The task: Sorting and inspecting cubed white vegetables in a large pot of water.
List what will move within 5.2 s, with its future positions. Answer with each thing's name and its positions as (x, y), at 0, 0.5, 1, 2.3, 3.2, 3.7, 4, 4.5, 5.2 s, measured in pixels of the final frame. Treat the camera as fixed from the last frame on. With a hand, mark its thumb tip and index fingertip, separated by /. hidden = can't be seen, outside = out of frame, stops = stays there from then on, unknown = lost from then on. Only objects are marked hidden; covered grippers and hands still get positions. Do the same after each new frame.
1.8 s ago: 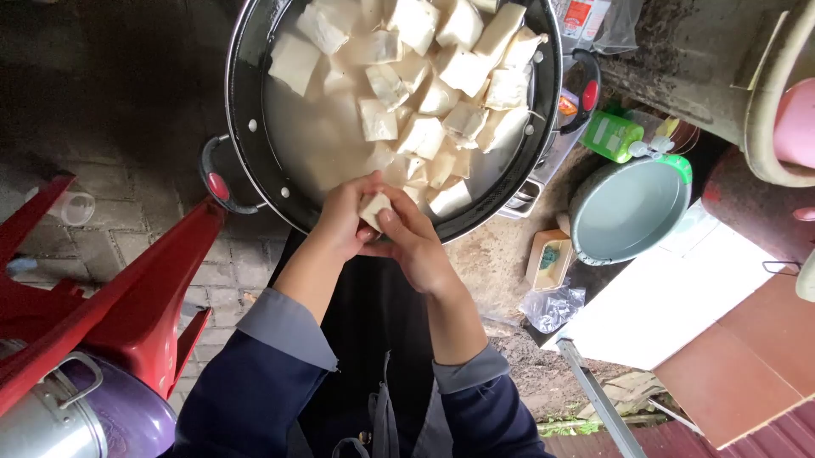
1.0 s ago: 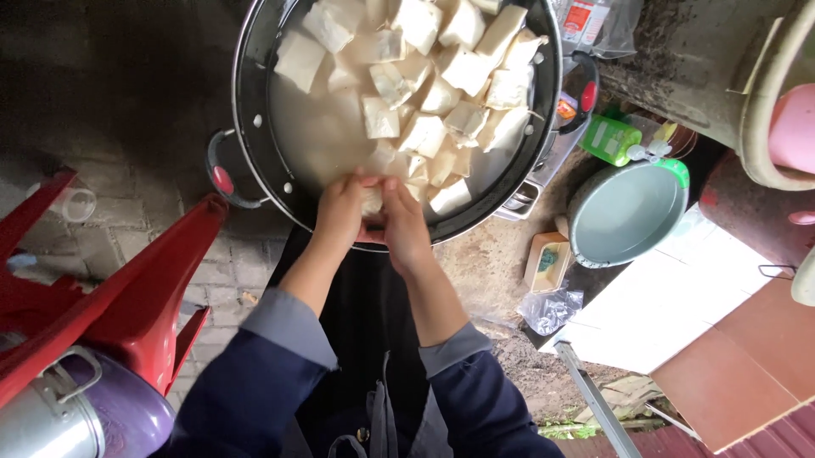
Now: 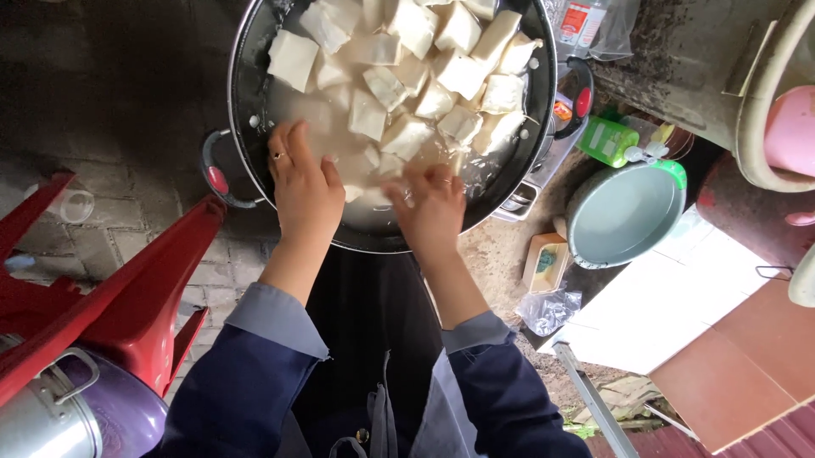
small white cassava chunk: hidden (374, 174) (387, 186) (414, 200) (441, 205) (425, 177) (419, 200) stops
left hand: (325, 159)/(307, 128) (340, 157)/(320, 142) (402, 204)/(395, 154) (404, 204)/(400, 188) (401, 172)/(395, 162) (428, 192)/(423, 157) (412, 193)/(413, 168) (407, 190)/(409, 171) (412, 180)/(420, 161)
right hand: (388, 189)/(408, 176) (351, 183)/(380, 160) (374, 197)/(393, 164) (396, 209)/(396, 193) (438, 203)/(422, 200) (426, 213)/(440, 174) (469, 171)/(511, 122) (471, 122)/(505, 112) (509, 105)/(504, 106)

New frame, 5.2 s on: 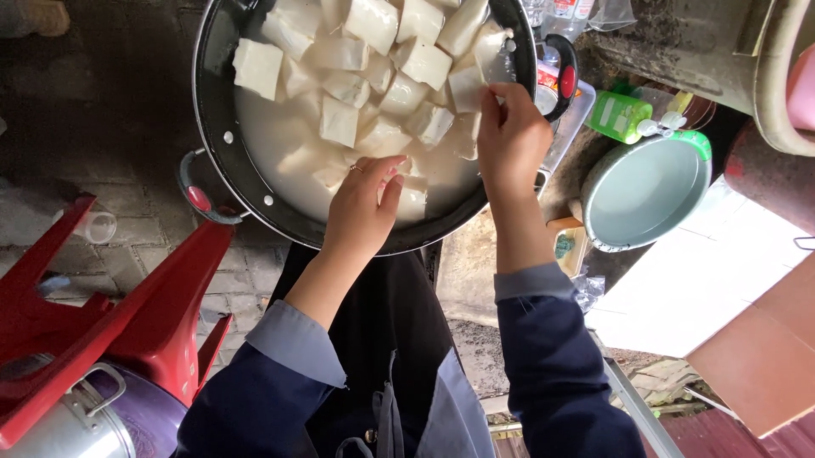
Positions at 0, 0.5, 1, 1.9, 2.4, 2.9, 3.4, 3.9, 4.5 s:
white cassava cube: (467, 89) (449, 161) (401, 180) (400, 163) (411, 182) (382, 171) (382, 171) hidden hidden
white cassava chunk with fiber: (490, 43) (490, 43) (490, 43) (490, 43) (490, 43) (490, 43) (487, 43) (452, 122) (393, 145)
left hand: (396, 180)/(404, 160) (470, 170)/(450, 136) (396, 151)/(410, 181) (378, 134)/(405, 147) (405, 164)/(412, 155) (372, 192)/(370, 149) (371, 180)/(373, 154) (418, 165)/(406, 116) (381, 140)/(400, 163)
right hand: (491, 93)/(487, 95) (469, 175)/(463, 179) (619, 81)/(714, 31) (424, 205)/(428, 205) (456, 195)/(450, 197) (544, 111)/(534, 104) (519, 46)/(510, 42) (487, 116)/(485, 118) (484, 184)/(486, 189)

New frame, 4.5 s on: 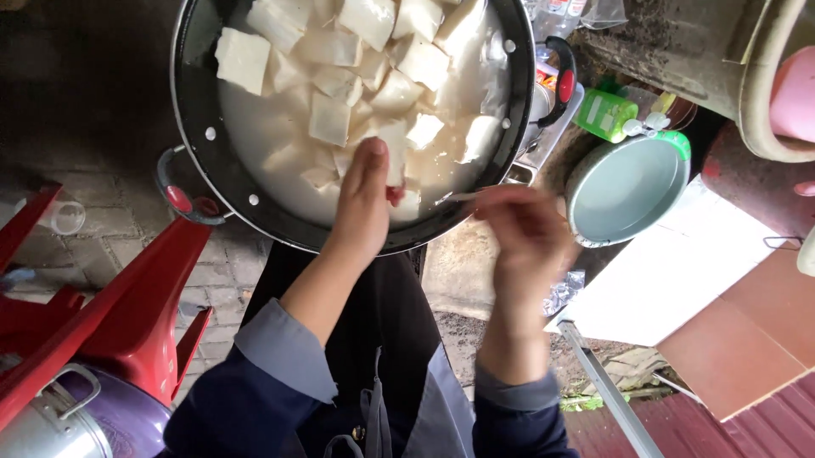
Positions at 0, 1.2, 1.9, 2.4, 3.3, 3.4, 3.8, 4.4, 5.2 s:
white cassava wedge: hidden hidden hidden hidden (384, 150) (392, 155) (393, 160) (396, 168) (369, 196)
left hand: (376, 144)/(395, 168) (304, 34)/(293, 45) (337, 30)/(313, 8) (328, 28)/(322, 32) (355, 153)/(347, 151) (347, 144)/(337, 143) (502, 118)/(550, 27) (369, 160)/(391, 157) (355, 200)/(357, 183)
right hand: (481, 192)/(483, 198) (466, 120)/(473, 94) (469, 83)/(473, 97) (458, 76)/(453, 89) (386, 170)/(389, 134) (395, 175)/(395, 137) (438, 177)/(434, 152) (426, 174)/(410, 161) (409, 183)/(407, 157)

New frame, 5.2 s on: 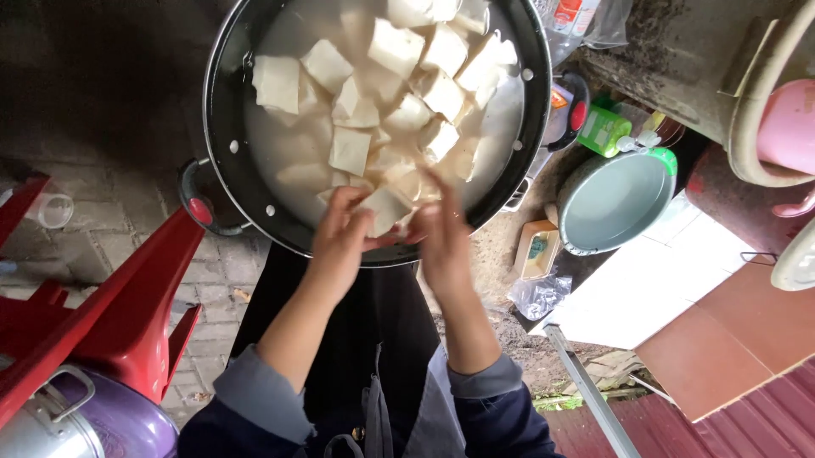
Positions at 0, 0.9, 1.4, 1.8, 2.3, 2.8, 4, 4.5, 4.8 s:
white cassava chunk: hidden hidden (429, 150) (424, 194) (426, 206) (422, 219) hidden hidden hidden
white cassava chunk: hidden hidden hidden hidden hidden hidden hidden (363, 89) (388, 133)
heap of white cassava chunks: (395, 89) (391, 94) (393, 83) (398, 79) (398, 79) (398, 79) (392, 74) (392, 70) (405, 77)
left hand: (370, 213)/(372, 196) (331, 116)/(319, 110) (375, 170)/(347, 125) (365, 181)/(368, 139) (411, 197)/(417, 174) (401, 202)/(402, 190) (380, 68)/(296, 9) (321, 81)/(315, 67) (403, 142)/(395, 101)
right hand: (427, 201)/(424, 174) (466, 100)/(428, 88) (401, 174)/(421, 127) (425, 194)/(437, 142) (447, 192)/(463, 143) (433, 212)/(456, 156) (397, 111)/(482, 51) (362, 99)/(373, 66) (382, 150)/(392, 107)

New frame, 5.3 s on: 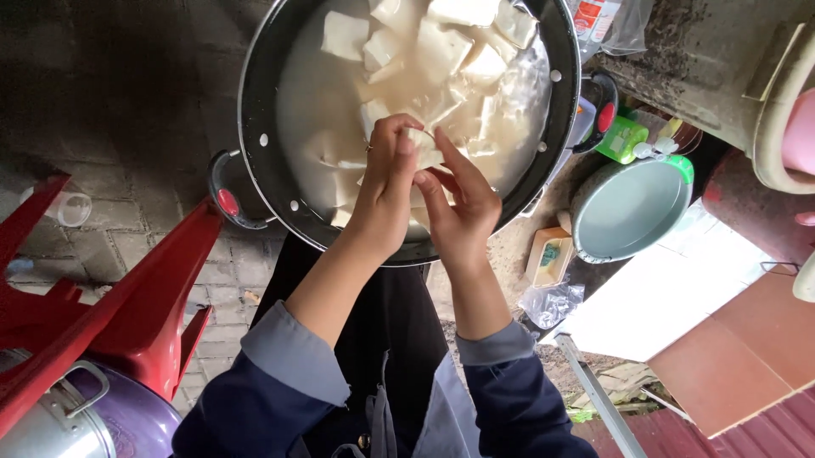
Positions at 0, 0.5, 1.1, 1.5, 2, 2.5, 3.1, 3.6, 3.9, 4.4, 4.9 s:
white cassava chunk: (422, 149) (424, 187) (406, 203) (334, 116) (301, 75) hidden hidden hidden hidden hidden hidden
white cassava chunk: hidden hidden hidden hidden hidden (436, 136) (441, 205) (427, 204) (417, 195) (386, 100) hidden
heap of white cassava chunks: (430, 74) (430, 74) (430, 74) (430, 74) (415, 83) stops
left hand: (403, 135)/(419, 127) (408, 147)/(422, 172) (383, 166)/(397, 175) (330, 132)/(312, 102) (322, 125)/(317, 97) (401, 156)/(393, 117) (436, 190)/(458, 175) (414, 184)/(439, 179) (410, 177)/(426, 174) (399, 124)/(386, 99) (465, 170)/(454, 123)
right hand: (418, 171)/(440, 138) (416, 189)/(433, 166) (429, 203)/(426, 210) (612, 128)/(571, 158) (343, 62)/(402, 57) (442, 126)/(449, 98) (457, 163)/(432, 170) (444, 169)/(426, 170) (438, 172)/(425, 170) (448, 164)/(464, 134) (459, 181)/(471, 153)

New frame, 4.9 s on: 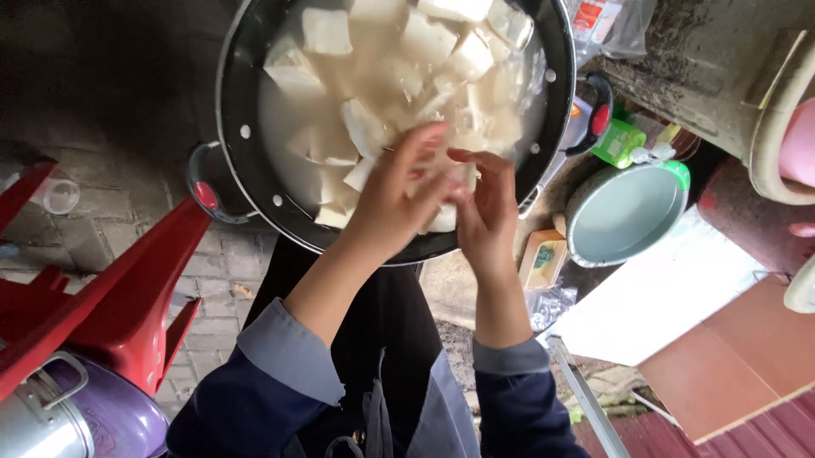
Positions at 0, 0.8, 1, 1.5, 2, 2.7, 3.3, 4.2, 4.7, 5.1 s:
small white cassava chunk: (465, 177) (460, 211) (458, 183) hidden hidden hidden hidden hidden hidden hidden
rounded white cassava chunk: hidden hidden hidden (413, 178) (396, 173) (423, 200) (418, 214) hidden hidden hidden
left hand: (457, 174)/(448, 124) (452, 195)/(477, 175) (451, 165)/(473, 157) (383, 159)/(386, 156) (407, 189)/(401, 148) (405, 173)/(429, 158) (412, 167)/(433, 176) (331, 163)/(291, 104) (432, 219)/(412, 172) (441, 233)/(430, 185)
right hand: (451, 185)/(465, 156) (437, 202)/(461, 196) (427, 188)/(457, 164) (402, 213)/(446, 167) (402, 186)/(418, 174) (416, 199)/(416, 176) (399, 208)/(416, 192) (442, 182)/(453, 176) (413, 144)/(395, 175) (429, 185)/(410, 193)

